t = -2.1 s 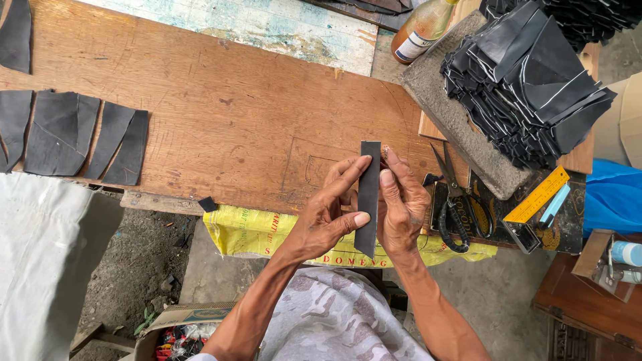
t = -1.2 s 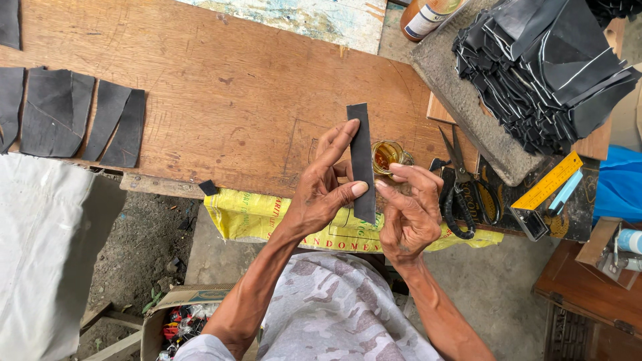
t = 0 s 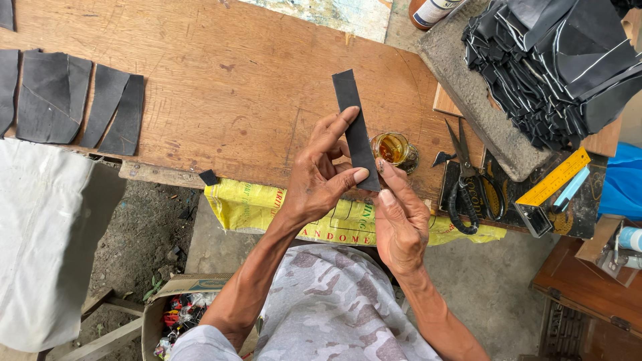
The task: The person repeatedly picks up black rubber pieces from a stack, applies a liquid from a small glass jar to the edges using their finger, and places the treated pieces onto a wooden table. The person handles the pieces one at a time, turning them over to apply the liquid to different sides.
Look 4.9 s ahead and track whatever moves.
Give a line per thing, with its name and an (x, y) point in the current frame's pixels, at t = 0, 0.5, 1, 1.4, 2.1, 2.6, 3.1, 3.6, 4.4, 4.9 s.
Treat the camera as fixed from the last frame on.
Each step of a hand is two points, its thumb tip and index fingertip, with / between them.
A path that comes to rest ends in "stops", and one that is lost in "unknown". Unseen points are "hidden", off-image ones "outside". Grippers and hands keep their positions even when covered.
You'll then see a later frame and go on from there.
narrow black rubber strip: (356, 131) (354, 130) (346, 126) (344, 143) (343, 169) (361, 173) (380, 180) (376, 173) (369, 157) (368, 153)
left hand: (369, 177)/(355, 109) (367, 174)/(351, 107) (363, 167)/(343, 104) (320, 158)/(302, 112) (339, 161)/(314, 119) (356, 194)/(359, 146) (376, 205)/(378, 146) (373, 198)/(371, 138) (371, 187)/(360, 125) (370, 183)/(359, 121)
right hand: (386, 197)/(384, 169) (382, 202)/(380, 168) (371, 208)/(379, 178) (416, 172)/(396, 155) (418, 177)/(399, 168) (422, 161)/(405, 156) (402, 167)/(406, 135) (394, 185)/(391, 158) (399, 195)/(400, 166) (388, 198)/(386, 164)

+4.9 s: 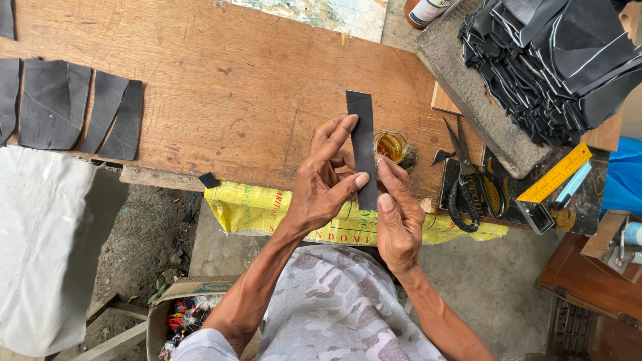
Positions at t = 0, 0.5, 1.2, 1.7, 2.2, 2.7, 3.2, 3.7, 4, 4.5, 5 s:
narrow black rubber strip: (363, 150) (364, 153) (348, 136) (353, 144) (357, 138) (347, 134) (358, 146) (354, 144) (354, 143) (374, 190) (370, 195)
left hand: (366, 180)/(353, 118) (367, 182)/(355, 119) (357, 164)/(332, 103) (361, 174)/(341, 110) (364, 172)/(343, 105) (356, 163)/(334, 102) (358, 174)/(346, 113) (360, 173)/(344, 109) (360, 171)/(344, 110) (355, 228)/(377, 161) (339, 209)/(373, 147)
right hand: (385, 195)/(382, 161) (378, 197)/(377, 158) (387, 198)/(386, 180) (418, 166)/(402, 160) (385, 183)/(374, 149) (384, 212)/(374, 185) (380, 208)/(372, 170) (379, 219)/(375, 188) (386, 231)/(373, 197) (420, 147)/(416, 106) (407, 174)/(395, 109)

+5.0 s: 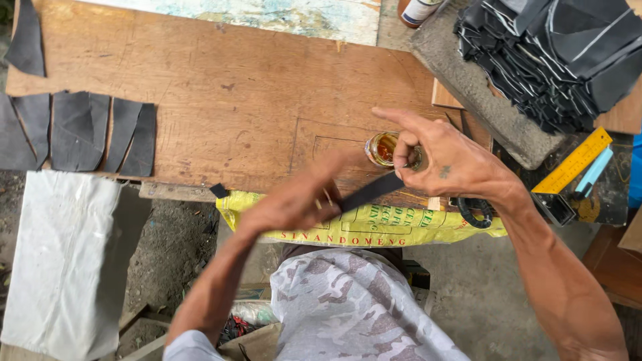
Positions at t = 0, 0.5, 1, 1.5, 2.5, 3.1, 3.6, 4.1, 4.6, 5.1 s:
narrow black rubber strip: (367, 194) (309, 97) (53, 33) (43, 30) hidden hidden hidden (48, 63) stops
wide tapered black rubber piece: (588, 26) (588, 26) (588, 26) (588, 26) (588, 26) (611, 3) outside (325, 129) (303, 150) (318, 161)
left hand: (338, 209)/(363, 146) (329, 148)/(309, 144) (46, 59)/(10, 56) (29, 71)/(8, 68) unknown
right hand: (404, 169)/(386, 107) (348, 139)/(367, 106) (342, 194)/(362, 149) (342, 209)/(359, 171) (604, 87)/outside (567, 58)/outside outside (399, 169)/(390, 149) (404, 165)/(375, 155) (406, 170)/(383, 163)

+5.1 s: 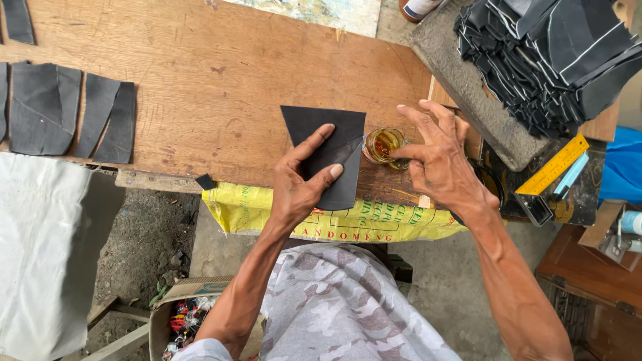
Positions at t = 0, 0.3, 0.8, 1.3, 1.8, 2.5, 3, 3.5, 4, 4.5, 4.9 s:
wide tapered black rubber piece: (328, 152) (332, 158) (356, 164) (360, 163) (355, 155) (355, 146) (350, 141) (346, 135) (335, 126) (342, 133) (333, 120)
left hand: (342, 169)/(330, 128) (349, 179)/(335, 131) (373, 189)/(358, 133) (375, 189)/(361, 132) (372, 181)/(353, 123) (377, 175)/(353, 116) (374, 169)/(348, 111) (372, 163)/(343, 106) (364, 152)/(328, 99) (369, 157)/(336, 103) (361, 140)/(317, 95)
right hand: (417, 166)/(395, 158) (419, 158)/(400, 158) (404, 149)/(408, 116) (407, 153)/(407, 121) (418, 172)/(406, 155) (405, 174)/(402, 140) (397, 181)/(397, 148) (396, 187)/(395, 153) (389, 198)/(388, 172) (388, 194)/(390, 160) (413, 198)/(415, 175)

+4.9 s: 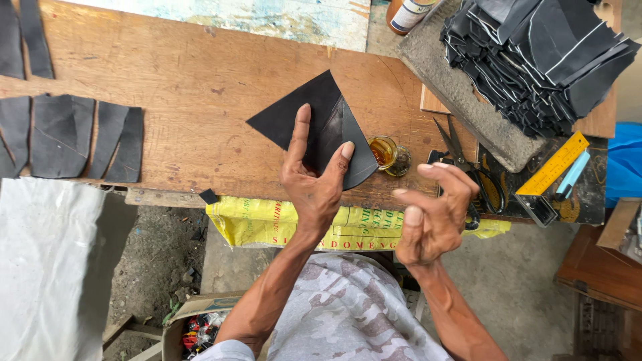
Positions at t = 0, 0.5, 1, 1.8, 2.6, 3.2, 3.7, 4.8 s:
wide tapered black rubber piece: (322, 129) (374, 162) (353, 182) (351, 180) (355, 183) (356, 175) (353, 177) (347, 162)
left hand: (350, 147)/(307, 107) (327, 156)/(279, 89) (347, 196)/(356, 164) (347, 204)/(354, 155) (350, 207)/(358, 155) (354, 201)/(357, 147) (349, 200)/(352, 147) (349, 193)/(343, 138)
right hand: (400, 200)/(401, 179) (430, 163)/(487, 102) (422, 144)/(425, 117) (393, 159)/(394, 139) (392, 167)/(385, 138) (395, 185)/(389, 154) (394, 177)/(385, 145) (388, 168)/(392, 143)

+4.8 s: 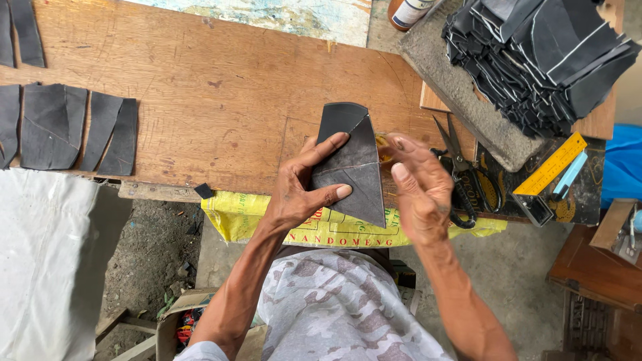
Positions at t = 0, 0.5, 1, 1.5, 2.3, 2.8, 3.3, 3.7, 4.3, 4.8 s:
wide tapered black rubber piece: (349, 163) (351, 163) (346, 151) (345, 148) (329, 144) (333, 147) (338, 140) (332, 138) (298, 143) (272, 142)
left hand: (350, 195)/(345, 138) (353, 195)/(347, 135) (350, 184)/(341, 125) (348, 180)/(337, 119) (333, 175)/(321, 119) (336, 177)/(327, 121) (342, 172)/(330, 113) (337, 173)/(323, 111) (305, 177)/(282, 114) (281, 179)/(258, 117)
right hand: (391, 170)/(395, 144) (391, 173)/(384, 146) (392, 182)/(385, 153) (395, 184)/(385, 160) (406, 169)/(381, 158) (409, 169)/(386, 162) (384, 174)/(379, 143) (384, 181)/(373, 149) (328, 213)/(338, 172) (310, 219)/(320, 198)

